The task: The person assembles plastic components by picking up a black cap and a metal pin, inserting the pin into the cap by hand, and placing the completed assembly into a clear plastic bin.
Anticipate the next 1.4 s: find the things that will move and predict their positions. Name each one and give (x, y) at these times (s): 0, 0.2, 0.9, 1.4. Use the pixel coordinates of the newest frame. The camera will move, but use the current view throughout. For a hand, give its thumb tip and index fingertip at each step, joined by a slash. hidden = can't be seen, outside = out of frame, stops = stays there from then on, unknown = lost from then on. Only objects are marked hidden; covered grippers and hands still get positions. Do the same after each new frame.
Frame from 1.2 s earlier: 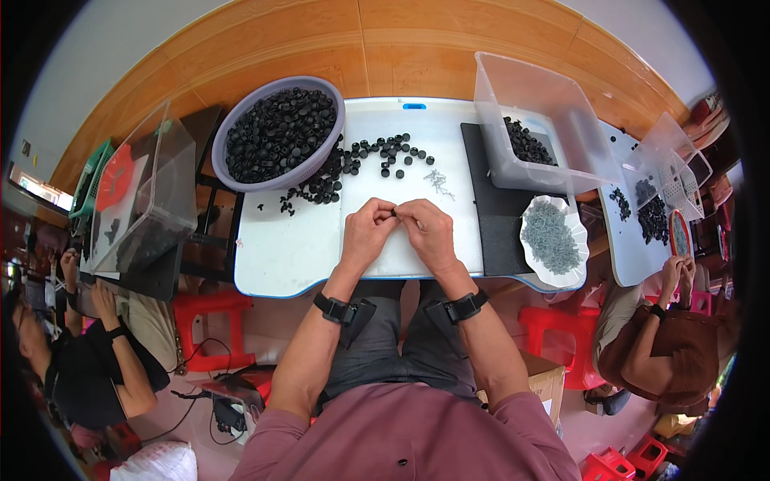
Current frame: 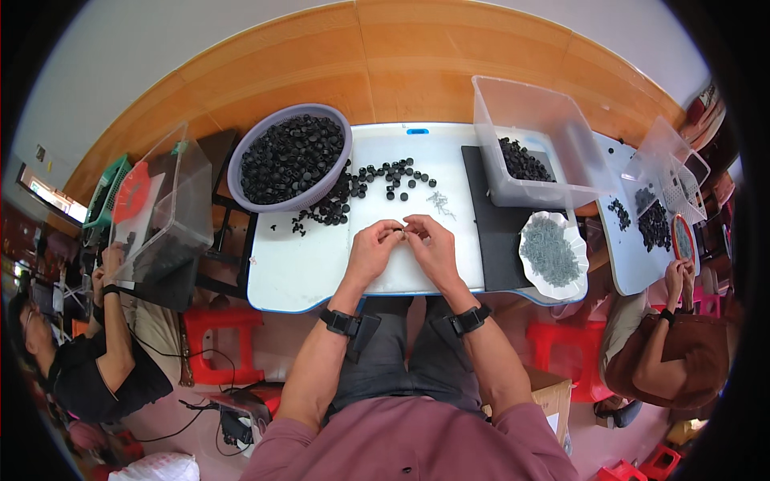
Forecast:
small black plastic cap with pin: (402, 230) (416, 226) (416, 222) hidden
left hand: (401, 234)/(403, 228) (404, 231)/(403, 225) (391, 216)/(387, 198) (506, 163)/(474, 162)
right hand: (409, 233)/(408, 220) (418, 230)/(418, 218) (415, 225)/(416, 218) (566, 155)/(566, 148)

